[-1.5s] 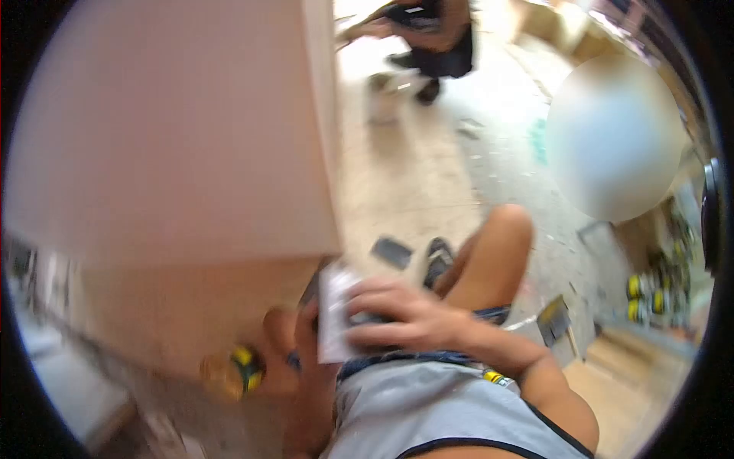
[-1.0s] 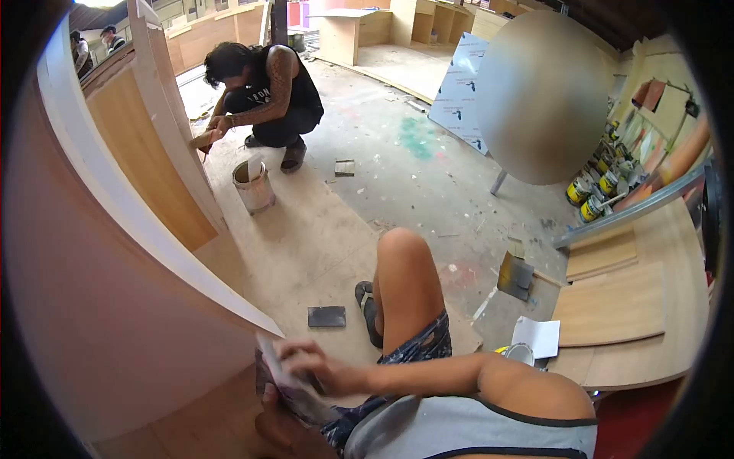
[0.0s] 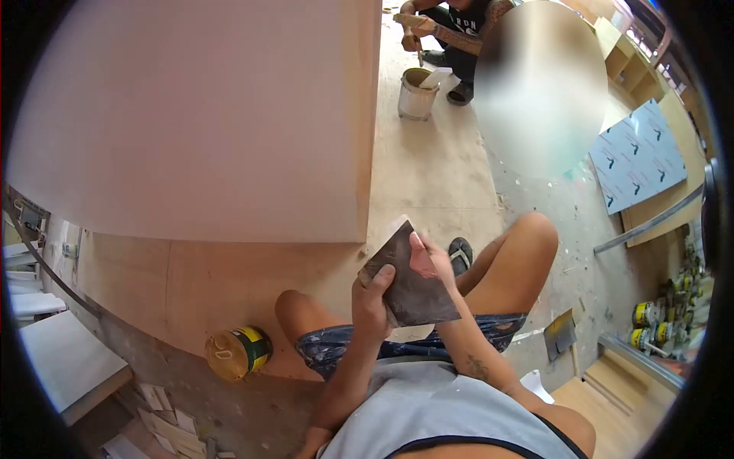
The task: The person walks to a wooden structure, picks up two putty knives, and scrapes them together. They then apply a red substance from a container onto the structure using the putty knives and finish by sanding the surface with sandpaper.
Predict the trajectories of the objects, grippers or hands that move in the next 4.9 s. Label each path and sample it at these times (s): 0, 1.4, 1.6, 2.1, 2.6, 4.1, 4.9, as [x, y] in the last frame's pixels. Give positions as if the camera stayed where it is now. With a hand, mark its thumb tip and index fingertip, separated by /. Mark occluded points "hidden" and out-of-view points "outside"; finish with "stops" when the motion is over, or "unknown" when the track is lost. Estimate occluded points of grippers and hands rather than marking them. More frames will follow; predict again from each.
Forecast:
dark metal putty scraper: [411, 281] [392, 284] [393, 284] [406, 289] [362, 274] [318, 313] [315, 310]
shiny putty scraper with grip: [396, 229] [410, 246] [409, 242] [412, 252] [415, 262] [378, 251] [379, 253]
left hand: [384, 264]/[389, 247] [373, 269]/[381, 252] [374, 267]/[386, 250] [386, 279]/[391, 263] [361, 285]/[362, 267] [304, 294]/[316, 296] [301, 294]/[313, 294]
right hand: [427, 233]/[411, 238] [414, 262]/[414, 243] [401, 274]/[406, 257] [418, 240]/[408, 251] [429, 258]/[418, 261] [378, 246]/[378, 245] [377, 250]/[379, 249]

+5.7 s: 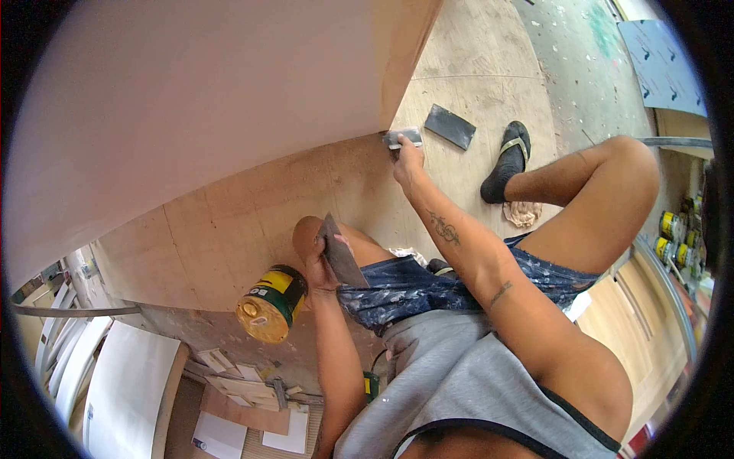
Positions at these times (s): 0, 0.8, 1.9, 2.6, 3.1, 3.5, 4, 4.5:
dark metal putty scraper: [342, 254] [340, 251] [396, 207] [336, 267] [329, 261] [375, 225] [396, 215] [395, 227]
shiny putty scraper with grip: [403, 139] [404, 144] [427, 168] [408, 143] [404, 139] [436, 155] [489, 159] [469, 187]
left hand: [318, 235]/[333, 233] [316, 233]/[333, 230] [375, 194]/[388, 187] [324, 240]/[342, 235] [318, 235]/[331, 232] [355, 207]/[367, 194] [372, 219]/[375, 194] [392, 233]/[398, 208]
right hand: [401, 133]/[400, 132] [401, 139]/[400, 139] [429, 182]/[430, 173] [412, 140]/[415, 151] [409, 135]/[412, 144] [438, 159]/[439, 155] [492, 168]/[481, 163] [486, 187]/[470, 189]

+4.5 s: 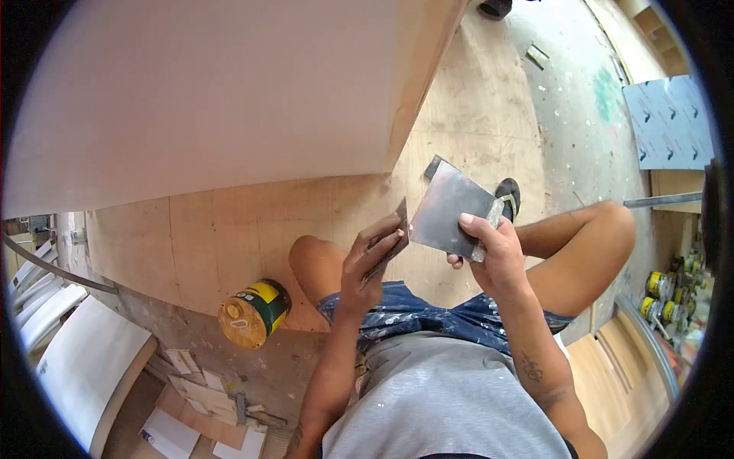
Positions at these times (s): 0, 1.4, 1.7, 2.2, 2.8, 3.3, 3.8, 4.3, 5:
dark metal putty scraper: [390, 241] [329, 268] [329, 267] [327, 267] [356, 244] [378, 244] [325, 263] [372, 252] [415, 283]
shiny putty scraper with grip: [455, 212] [411, 178] [412, 190] [410, 183] [421, 196] [414, 200] [403, 176] [428, 199] [470, 289]
left hand: [387, 247]/[395, 225] [314, 246]/[325, 241] [313, 246]/[325, 244] [315, 246]/[327, 240] [341, 224]/[353, 216] [366, 220]/[375, 214] [312, 242]/[325, 236] [362, 233]/[374, 228] [395, 286]/[405, 270]
right hand: [469, 212]/[456, 215] [411, 174]/[410, 175] [414, 186]/[413, 187] [406, 179]/[407, 178] [418, 199]/[416, 199] [414, 208]/[416, 205] [404, 182]/[408, 189] [434, 195]/[431, 206] [479, 293]/[474, 293]

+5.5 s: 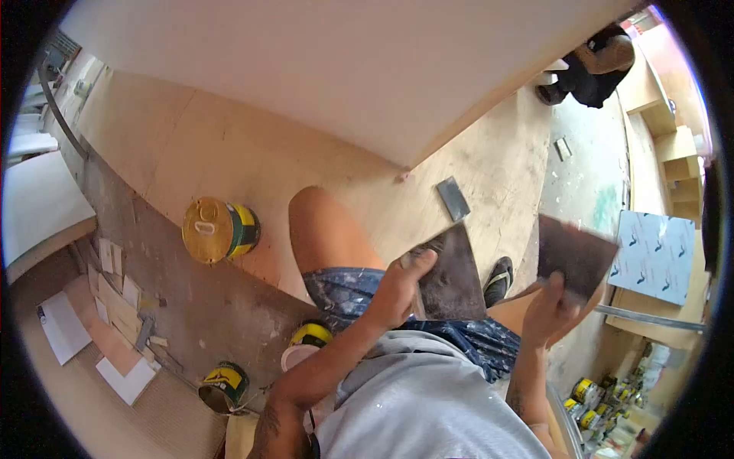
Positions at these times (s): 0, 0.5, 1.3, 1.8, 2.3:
dark metal putty scraper: [447, 275] [493, 264] [537, 262] [560, 288] [679, 243]
shiny putty scraper with grip: [573, 259] [520, 257] [574, 249] [596, 245] [673, 242]
left hand: [440, 260]/[450, 251] [489, 244]/[491, 228] [532, 242]/[535, 238] [573, 246]/[576, 257] [676, 231]/[683, 244]
right hand: [550, 274]/[544, 275] [512, 265]/[525, 245] [534, 262]/[541, 243] [600, 255]/[587, 268] [676, 252]/[666, 241]

